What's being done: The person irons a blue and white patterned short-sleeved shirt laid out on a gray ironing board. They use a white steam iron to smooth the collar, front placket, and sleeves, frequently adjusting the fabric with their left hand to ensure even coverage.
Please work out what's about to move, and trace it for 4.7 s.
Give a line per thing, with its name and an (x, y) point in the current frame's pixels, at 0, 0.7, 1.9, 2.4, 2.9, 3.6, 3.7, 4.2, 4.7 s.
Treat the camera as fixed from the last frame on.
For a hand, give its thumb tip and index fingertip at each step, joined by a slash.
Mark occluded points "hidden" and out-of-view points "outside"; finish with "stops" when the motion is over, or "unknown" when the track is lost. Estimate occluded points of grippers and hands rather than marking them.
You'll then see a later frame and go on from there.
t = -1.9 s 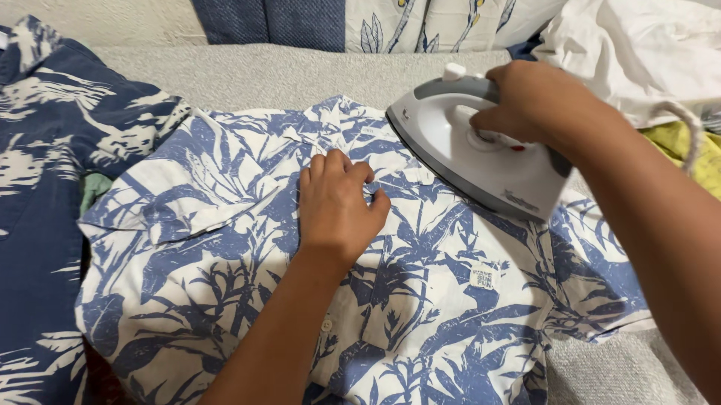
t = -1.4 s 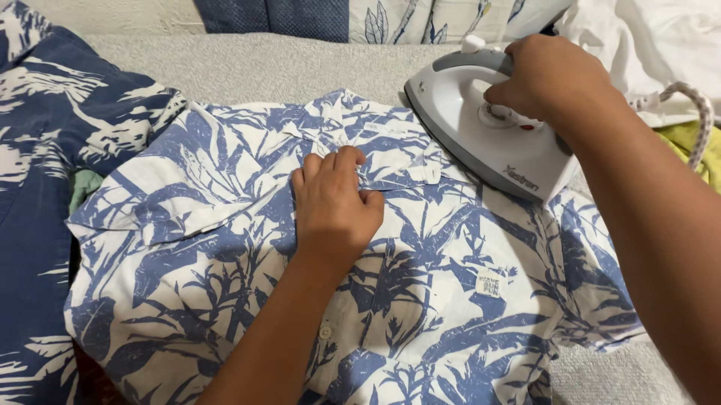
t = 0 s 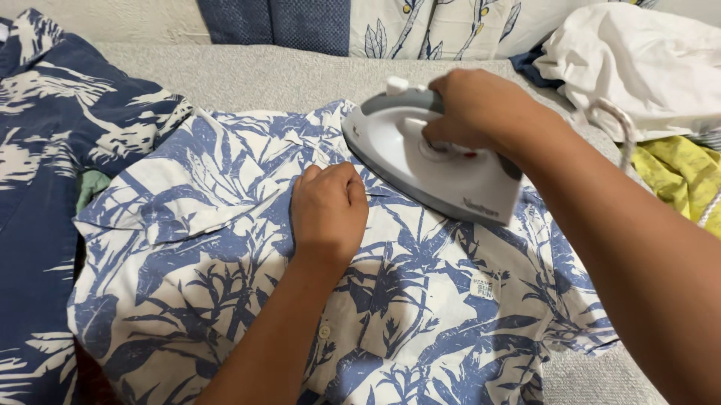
white and gray steam iron: (433, 155) (450, 178) (472, 191) (483, 187) (487, 136) (488, 133) (492, 125) (491, 123) (521, 145)
left hand: (354, 180)/(356, 189) (354, 180)/(352, 192) (351, 180)/(350, 195) (352, 184)/(350, 197) (386, 207)/(392, 194) (383, 207)/(390, 197) (383, 207)/(390, 197) (403, 197)/(404, 178) (374, 199)/(369, 189)
right hand: (433, 139)/(436, 113) (458, 162)/(461, 142) (483, 175)/(481, 140) (497, 167)/(501, 137) (502, 114)/(512, 93) (498, 111)/(510, 90) (500, 105)/(511, 87) (493, 109)/(506, 92) (535, 137)/(539, 99)

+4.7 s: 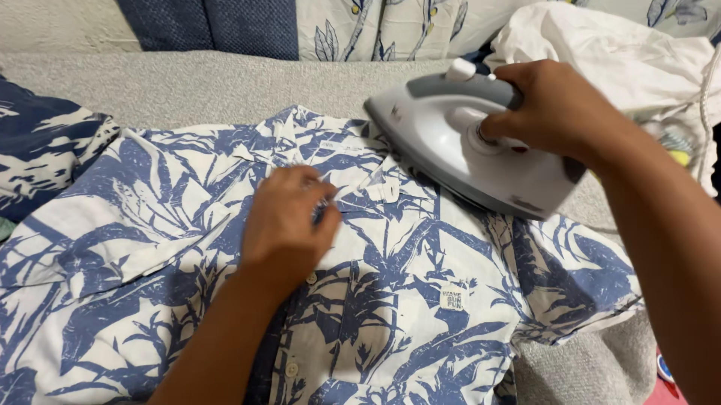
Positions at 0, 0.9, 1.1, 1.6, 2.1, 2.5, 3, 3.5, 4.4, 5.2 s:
white and gray steam iron: (473, 142) (423, 200) (420, 179) (430, 203) (440, 177) (490, 43) (465, 22) (469, 39) (478, 35) (478, 35)
white shirt with blue leaf print: (302, 288) (302, 288) (302, 288) (302, 288) (302, 288) (302, 288) (302, 288) (302, 288) (302, 288) (259, 236)
left hand: (333, 207)/(328, 197) (259, 182)/(263, 181) (258, 179)/(263, 179) (262, 177)/(266, 181) (265, 183)/(269, 186) (345, 189)/(350, 182) (425, 217)/(411, 172) (418, 202)/(408, 164) (247, 119)/(217, 76) (49, 40)/(22, 16)
right hand: (484, 134)/(485, 96) (431, 183)/(429, 150) (431, 161)/(425, 122) (441, 188)/(435, 154) (446, 161)/(444, 131) (506, 24)/(515, 3) (473, 41)/outside (475, 68)/(505, 30) (397, 148)/(421, 120) (379, 90)/(398, 81)

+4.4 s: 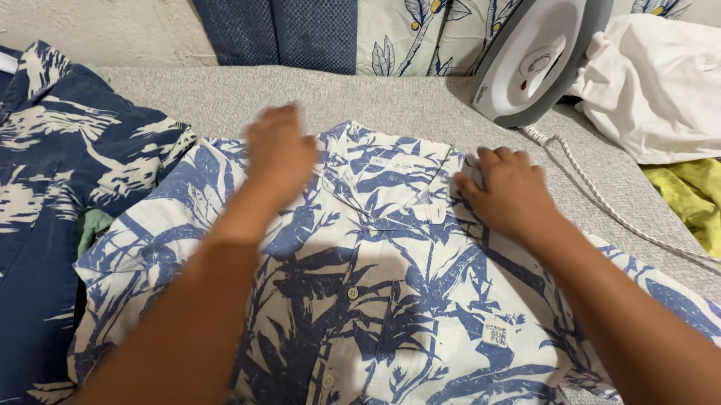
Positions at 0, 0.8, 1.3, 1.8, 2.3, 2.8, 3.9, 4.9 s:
white shirt with blue leaf print: (347, 288) (323, 252) (290, 271) (265, 261) (262, 263) (270, 265) (264, 264) (262, 263)
left hand: (313, 145)/(292, 107) (172, 79)/(156, 62) (143, 98)/(94, 47) (449, 279)/(476, 256) (456, 275)/(454, 267) (518, 181)/(518, 147) (396, 150)/(398, 148) (404, 143)/(400, 145)
right hand: (453, 180)/(480, 152) (439, 124)/(458, 115) (390, 173)/(392, 147) (507, 194)/(530, 203) (500, 230)/(507, 233) (499, 240)/(508, 228) (449, 257)/(446, 236) (433, 203)/(435, 205)

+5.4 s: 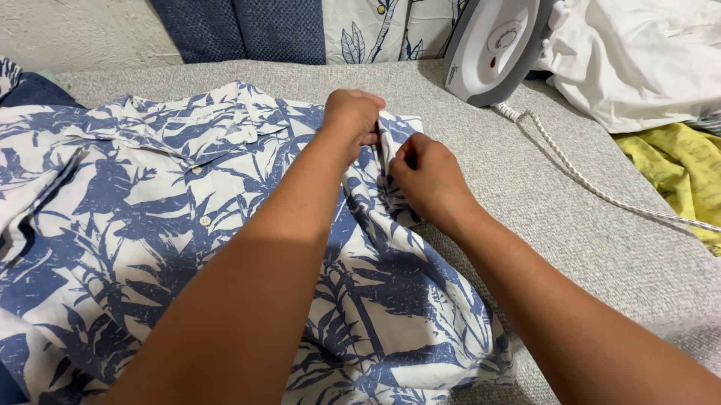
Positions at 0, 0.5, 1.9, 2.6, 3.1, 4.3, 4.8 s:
white and gray steam iron: (500, 43) (500, 43) (547, 68) (483, 150) (447, 134) (475, 149) (437, 144)
left hand: (374, 110)/(381, 104) (373, 130)/(374, 102) (388, 195)/(365, 103) (388, 200)/(356, 94) (395, 199)/(370, 159) (391, 219)/(400, 206) (391, 228)/(409, 205)
right hand: (394, 164)/(401, 165) (392, 178)/(388, 176) (549, 24)/(567, 22) (471, 132)/(465, 88) (442, 112)/(444, 80) (467, 130)/(474, 108) (411, 119)/(429, 109)

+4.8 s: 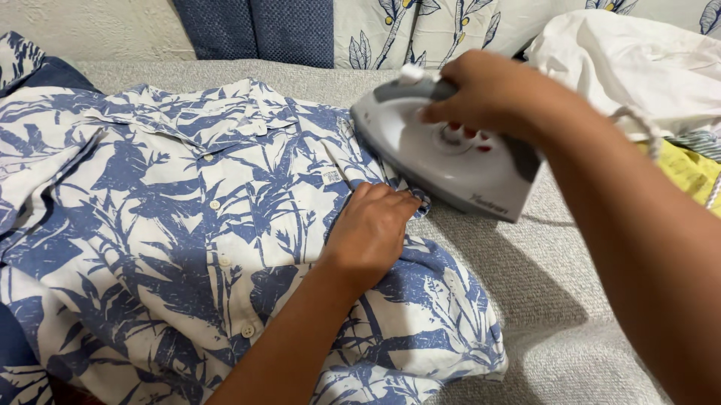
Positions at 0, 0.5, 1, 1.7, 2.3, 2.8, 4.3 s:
white and gray steam iron: (448, 144) (448, 160) (465, 180) (447, 168) (445, 151) (472, 185) (483, 116)
left hand: (399, 222)/(417, 201) (404, 224)/(410, 226) (404, 223)/(401, 234) (410, 220)/(402, 224) (410, 220)/(402, 226) (410, 222)/(401, 227) (376, 194)/(375, 203)
right hand: (424, 120)/(441, 113) (424, 127)/(460, 138) (440, 144)/(467, 148) (425, 139)/(454, 135) (424, 121)/(460, 118) (448, 156)/(474, 145) (467, 68)/(494, 72)

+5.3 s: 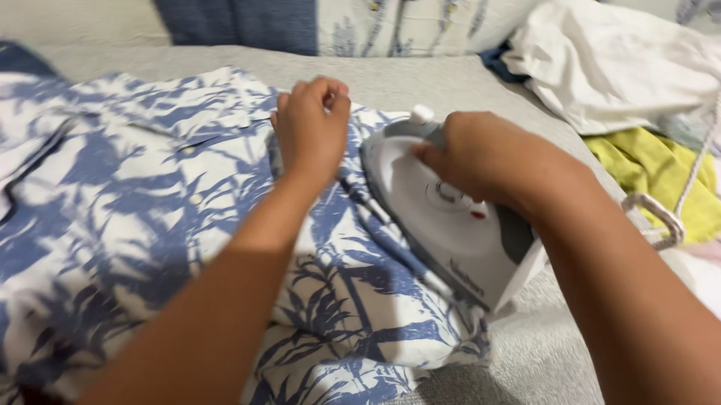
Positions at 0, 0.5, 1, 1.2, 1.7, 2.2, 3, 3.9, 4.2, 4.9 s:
white and gray steam iron: (446, 209) (462, 215) (446, 184) (452, 200) (442, 177) (443, 174) (446, 169) (449, 158) (444, 148) (460, 139)
white shirt with blue leaf print: (214, 232) (231, 206) (233, 205) (234, 206) (235, 207) (236, 204) stops
left hand: (345, 96)/(344, 97) (387, 128)/(374, 120) (385, 113)/(372, 109) (383, 113)/(363, 108) (377, 112)/(371, 110) (369, 96)/(370, 99) (349, 74)/(360, 92) stops
right hand: (419, 153)/(459, 170) (429, 157)/(472, 175) (420, 128)/(457, 151) (427, 143)/(468, 157) (415, 123)/(458, 150) (417, 120)/(451, 134) (421, 122)/(457, 134) (423, 117)/(458, 127) (417, 106)/(454, 126) (435, 94)/(457, 106)

